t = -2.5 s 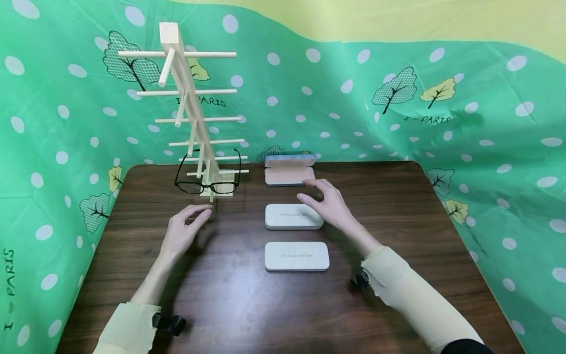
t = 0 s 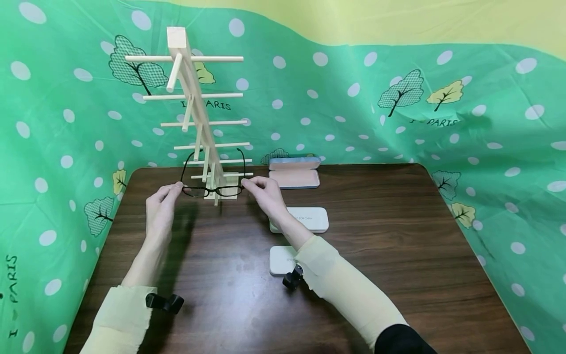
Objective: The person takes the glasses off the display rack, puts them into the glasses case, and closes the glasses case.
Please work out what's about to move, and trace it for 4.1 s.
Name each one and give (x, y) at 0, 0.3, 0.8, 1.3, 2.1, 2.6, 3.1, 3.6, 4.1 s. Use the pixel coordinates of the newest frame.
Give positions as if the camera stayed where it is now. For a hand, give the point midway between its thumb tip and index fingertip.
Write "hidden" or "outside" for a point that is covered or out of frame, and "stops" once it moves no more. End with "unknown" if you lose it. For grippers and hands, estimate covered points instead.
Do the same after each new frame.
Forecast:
black-framed glasses: (212, 190) (212, 191) (222, 200) (243, 209) (267, 204) (280, 199) (286, 197) stops
left hand: (191, 185) (189, 186) (197, 203) (220, 216) (243, 206) (258, 195) (263, 190) stops
right hand: (250, 185) (251, 184) (258, 186) (276, 189) (305, 192) (317, 190) (323, 189) stops

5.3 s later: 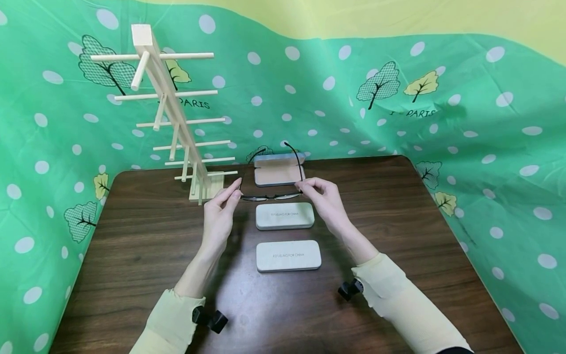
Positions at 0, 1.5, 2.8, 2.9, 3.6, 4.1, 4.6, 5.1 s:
left hand: (247, 185) (257, 192) stops

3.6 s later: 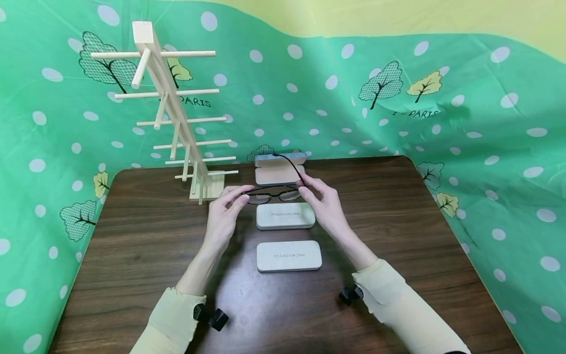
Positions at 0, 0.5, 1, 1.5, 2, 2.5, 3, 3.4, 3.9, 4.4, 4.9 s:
black-framed glasses: (274, 195) (275, 195) (274, 195) (274, 195) (276, 195) (280, 191) (280, 184) (279, 178) (280, 175) stops
left hand: (258, 191) (258, 190) (257, 191) (256, 190) (257, 189) (260, 185) (261, 180) (262, 176) (263, 172) stops
right hand: (308, 181) (307, 183) (305, 187) (304, 188) (307, 188) (311, 185) (313, 180) (312, 175) (311, 172) stops

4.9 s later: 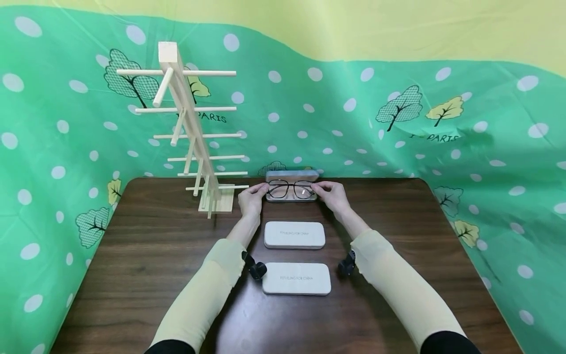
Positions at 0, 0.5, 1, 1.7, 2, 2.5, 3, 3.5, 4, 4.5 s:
right hand: (321, 186) (321, 185) (320, 186) (320, 187) (321, 185) (322, 186) (329, 175) (325, 173) stops

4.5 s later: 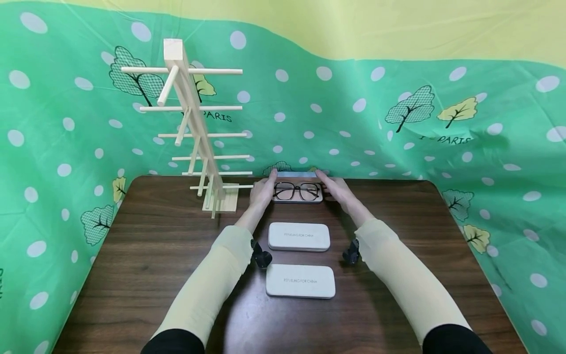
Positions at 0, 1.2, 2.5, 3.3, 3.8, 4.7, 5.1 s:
left hand: (282, 175) (284, 181) (284, 183) (284, 185) (284, 185) (284, 189) (284, 191)
right hand: (329, 172) (330, 182) (329, 186) (329, 187) (330, 189) (328, 194) (328, 195)

